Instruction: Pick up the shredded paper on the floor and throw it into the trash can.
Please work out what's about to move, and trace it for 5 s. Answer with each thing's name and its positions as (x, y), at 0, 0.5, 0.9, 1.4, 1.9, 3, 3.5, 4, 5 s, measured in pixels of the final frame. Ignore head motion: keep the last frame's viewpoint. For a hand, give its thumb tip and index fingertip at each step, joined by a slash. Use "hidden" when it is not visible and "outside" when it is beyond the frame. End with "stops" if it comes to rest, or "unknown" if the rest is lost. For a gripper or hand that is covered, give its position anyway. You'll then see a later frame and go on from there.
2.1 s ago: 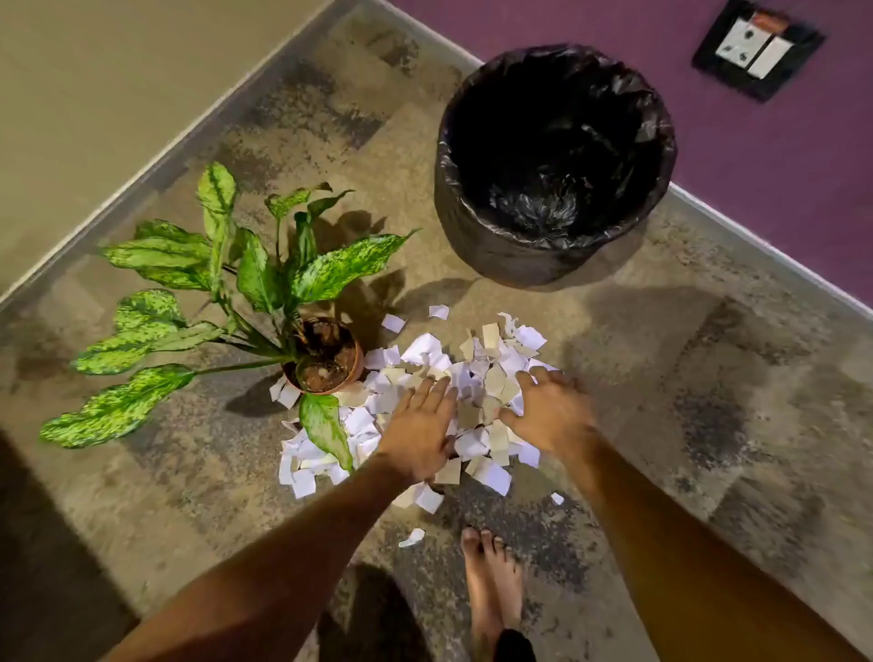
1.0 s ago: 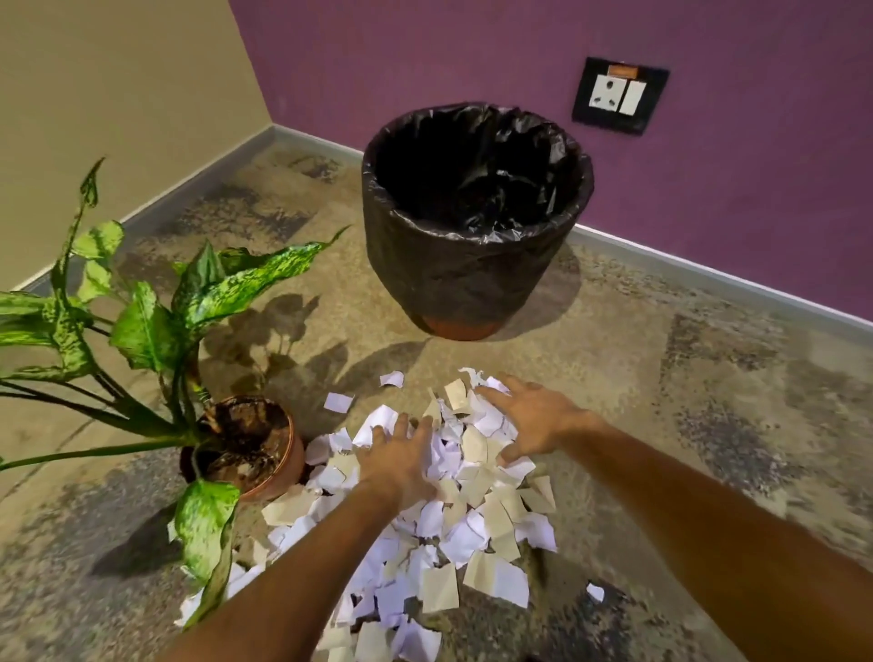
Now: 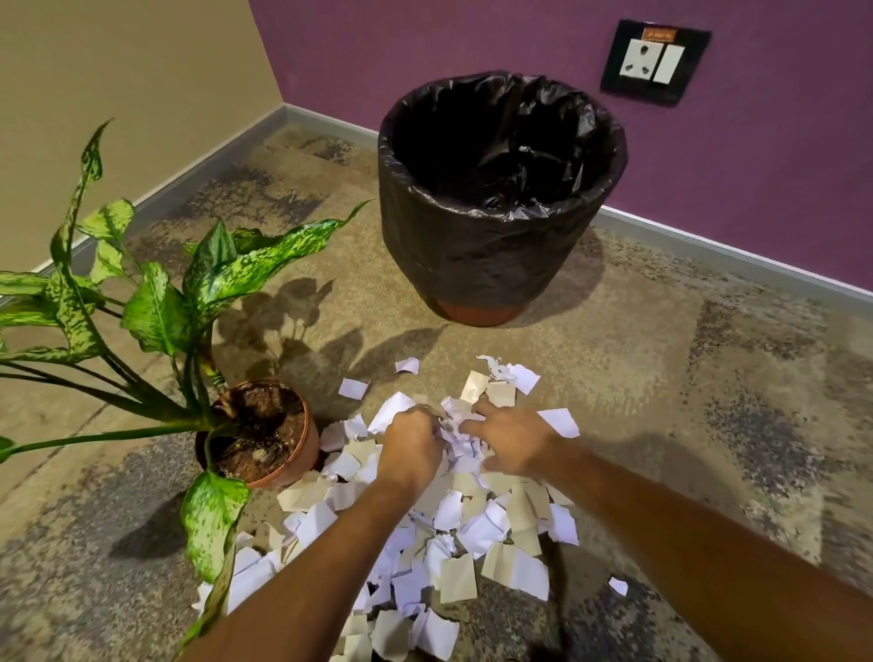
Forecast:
pile of torn paper scraps: (426, 525) (426, 525) (426, 525) (426, 525) (426, 525) (397, 496) (370, 524) (385, 540) (359, 531)
handful of paper scraps: (434, 423) (453, 296) (461, 122) hidden hidden hidden hidden hidden hidden
handful of paper scraps: (471, 430) (483, 348) (527, 151) (545, 141) hidden hidden hidden hidden hidden
handful of paper scraps: hidden hidden hidden hidden hidden hidden hidden (401, 473) (401, 439)
left hand: (431, 439)/(436, 442) (444, 304)/(447, 300) (452, 132)/(458, 127) (462, 162)/(472, 103) (483, 377)/(469, 340) (478, 549)/(435, 471) (461, 554)/(441, 479) (397, 466)/(403, 465) (387, 434)/(399, 411)
right hand: (490, 457)/(469, 427) (499, 354)/(493, 346) (556, 141)/(546, 126) (565, 150)/(535, 139) (478, 314)/(449, 292) (503, 551)/(455, 456) (491, 496)/(463, 453) (478, 428)/(464, 432) (471, 409)/(464, 416)

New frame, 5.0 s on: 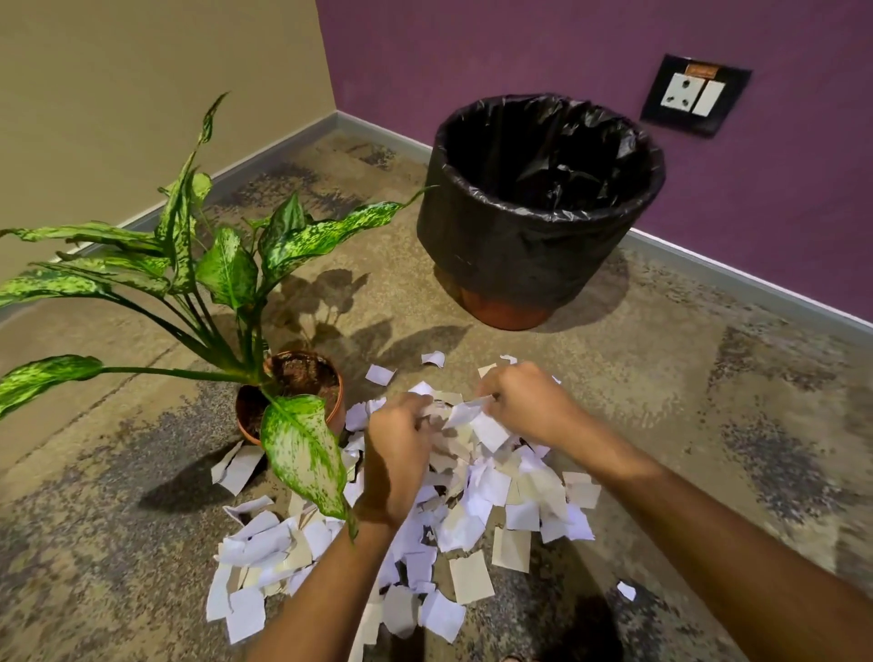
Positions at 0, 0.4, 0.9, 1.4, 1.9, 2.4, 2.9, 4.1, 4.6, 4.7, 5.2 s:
handful of paper scraps: (430, 416) (485, 251) (539, 143) hidden hidden hidden hidden hidden hidden hidden hidden
handful of paper scraps: (479, 420) (535, 177) hidden hidden hidden hidden hidden hidden hidden hidden hidden
handful of paper scraps: hidden hidden hidden hidden hidden (424, 471) (422, 405) (519, 92) hidden hidden hidden
handful of paper scraps: hidden hidden hidden hidden hidden (464, 461) (478, 413) hidden hidden hidden hidden
left hand: (417, 410)/(431, 391) (478, 255)/(482, 229) (520, 165)/(543, 135) (524, 352)/(529, 295) (463, 545)/(464, 479) (417, 474)/(428, 446) (420, 414)/(421, 386) (518, 117)/(510, 77) (577, 192)/(554, 137) (570, 184)/(544, 128) (522, 462)/(482, 413)
right hand: (499, 395)/(491, 402) (569, 151)/(550, 153) (599, 174)/(585, 149) (527, 413)/(524, 393) (517, 505)/(500, 449) (481, 474)/(448, 433) (483, 418)/(475, 399) (585, 174)/(593, 143) (588, 400)/(572, 384) (589, 420)/(576, 403) (583, 521)/(598, 484)

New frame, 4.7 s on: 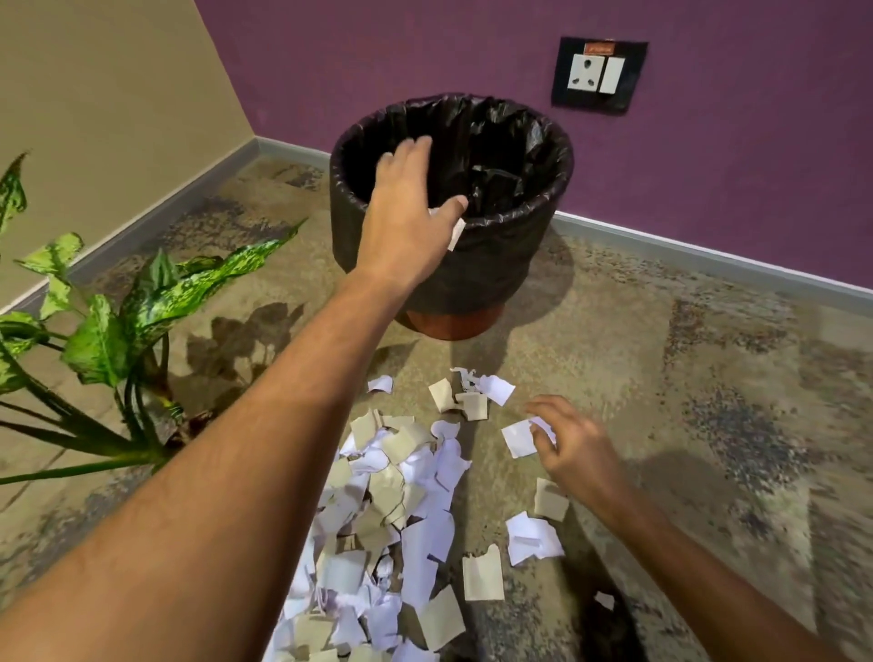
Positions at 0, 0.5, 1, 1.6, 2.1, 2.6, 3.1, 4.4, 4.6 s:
pile of torn paper scraps: (382, 519) (382, 519) (382, 519) (294, 605) (303, 589) (309, 548) stops
handful of paper scraps: hidden hidden hidden hidden (318, 661) (336, 637) (365, 479) hidden hidden
handful of paper scraps: hidden hidden hidden hidden (403, 597) (394, 612) (427, 473) hidden hidden
left hand: (461, 191)/(425, 135) (465, 495)/(422, 445) outside/(424, 649) outside/(368, 650) outside/(333, 644) outside/(346, 627) (379, 472)/(389, 463) (477, 240)/(461, 172) (500, 425)/(487, 369)
right hand: (539, 430)/(525, 413) (548, 538)/(563, 491) (508, 582)/(521, 510) outside/(404, 581) (435, 624)/(409, 610) (435, 637)/(407, 642) (432, 462)/(414, 453) (495, 411)/(481, 386) (526, 529)/(529, 491)

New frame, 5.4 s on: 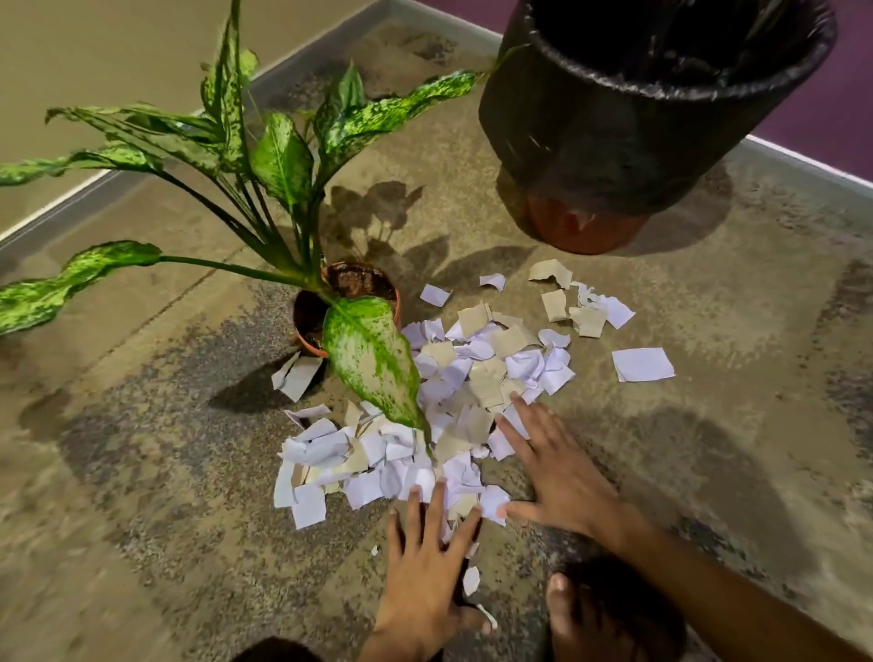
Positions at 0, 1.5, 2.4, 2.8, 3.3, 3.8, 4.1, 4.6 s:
pile of torn paper scraps: (436, 410) (436, 410) (436, 410) (436, 410) (436, 410) (427, 402) (412, 423) (439, 413)
handful of paper scraps: hidden (477, 395) (643, 8) hidden hidden hidden hidden hidden
left hand: (495, 610)/(479, 498) (485, 384)/(488, 376) (630, 15)/(644, 18) outside (584, 424)/(566, 375) (391, 457)/(311, 418) (379, 476)/(352, 421) (424, 440)/(417, 414)
right hand: (495, 507)/(501, 416) (556, 395)/(527, 378) (712, 33)/outside (712, 201)/(702, 154) (597, 374)/(627, 328) (498, 387)/(507, 316) (474, 415)/(451, 363) (525, 360)/(492, 355)

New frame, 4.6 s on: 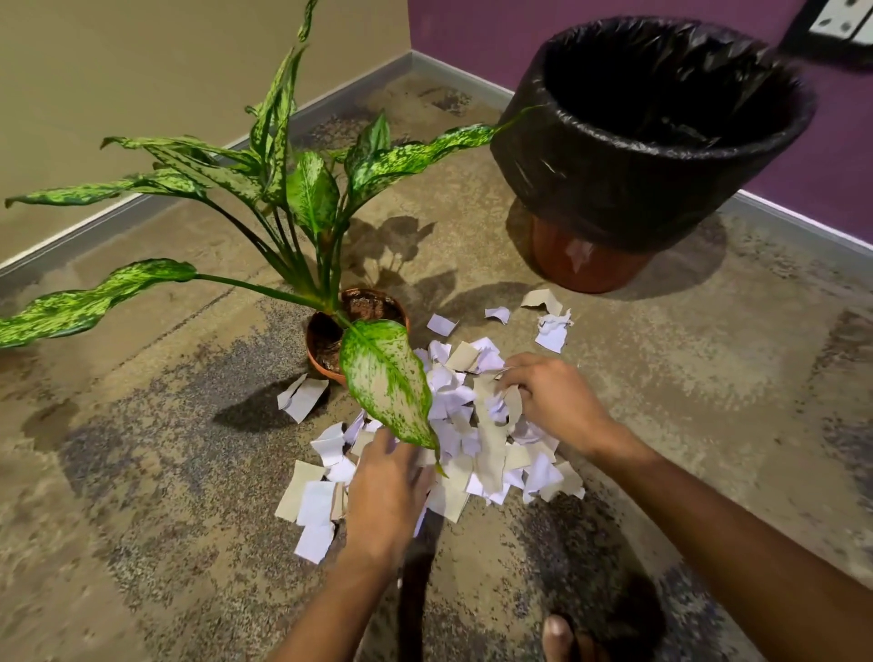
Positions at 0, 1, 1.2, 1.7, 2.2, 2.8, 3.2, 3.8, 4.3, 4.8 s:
pile of torn paper scraps: (443, 437) (486, 392) (486, 392) (486, 392) (486, 392) (428, 449) (399, 460) (399, 491) (456, 466) (497, 435)
handful of paper scraps: (502, 400) (677, 112) (680, 94) hidden hidden hidden hidden hidden hidden hidden
handful of paper scraps: (416, 457) (610, 238) (616, 223) (651, 50) hidden hidden hidden hidden hidden hidden
left hand: (426, 466)/(420, 439) (626, 228)/(633, 200) (630, 213)/(641, 184) (765, 83)/(766, 18) (538, 465)/(548, 443) (350, 450)/(297, 421) (354, 421)/(299, 369) (395, 473)/(363, 439) (478, 480)/(421, 429) (507, 438)/(454, 389)
right hand: (528, 391)/(496, 384) (707, 97)/(683, 67) (735, 67)/(703, 39) (743, 101)/(729, 60) (563, 354)/(553, 330) (448, 340)/(461, 306) (427, 337)/(415, 311) (435, 464)/(443, 407) (501, 526)/(482, 452) (548, 535)/(538, 437)

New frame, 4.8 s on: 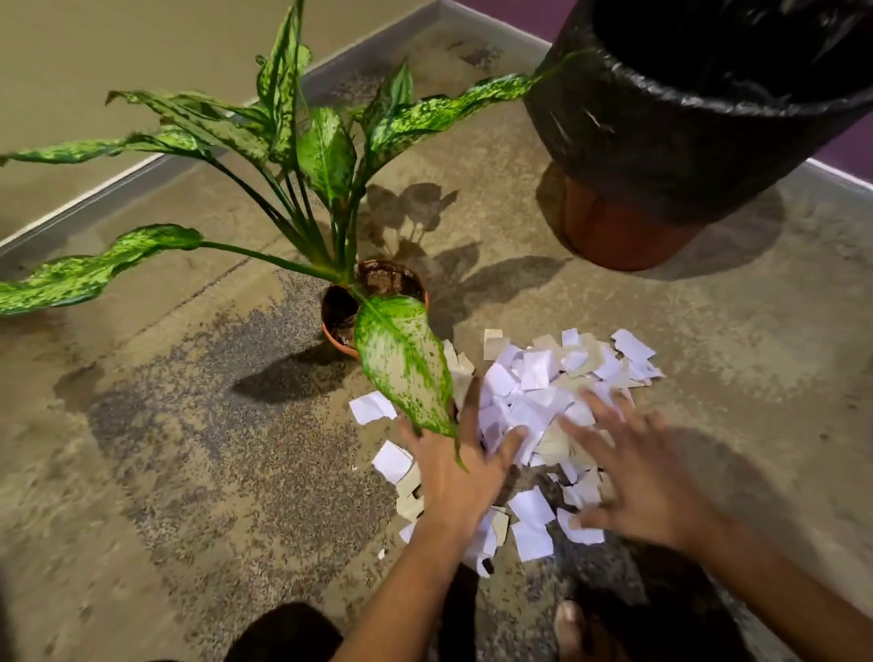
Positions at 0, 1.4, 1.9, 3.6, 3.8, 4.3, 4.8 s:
pile of torn paper scraps: (518, 423) (581, 362) (566, 372) (565, 342) stops
handful of paper scraps: hidden hidden hidden hidden (479, 465) (604, 309) (711, 22)
handful of paper scraps: hidden hidden hidden (507, 440) (513, 447) (661, 269) (789, 37)
left hand: (527, 424)/(473, 369) (550, 472)/(529, 406) (552, 464)/(534, 399) unknown
right hand: (565, 524)/(560, 422) (546, 506)/(557, 437) (554, 501)/(561, 437) (513, 482)/(502, 438) (538, 486)/(526, 467) (657, 270)/(655, 251) (775, 63)/(775, 5)

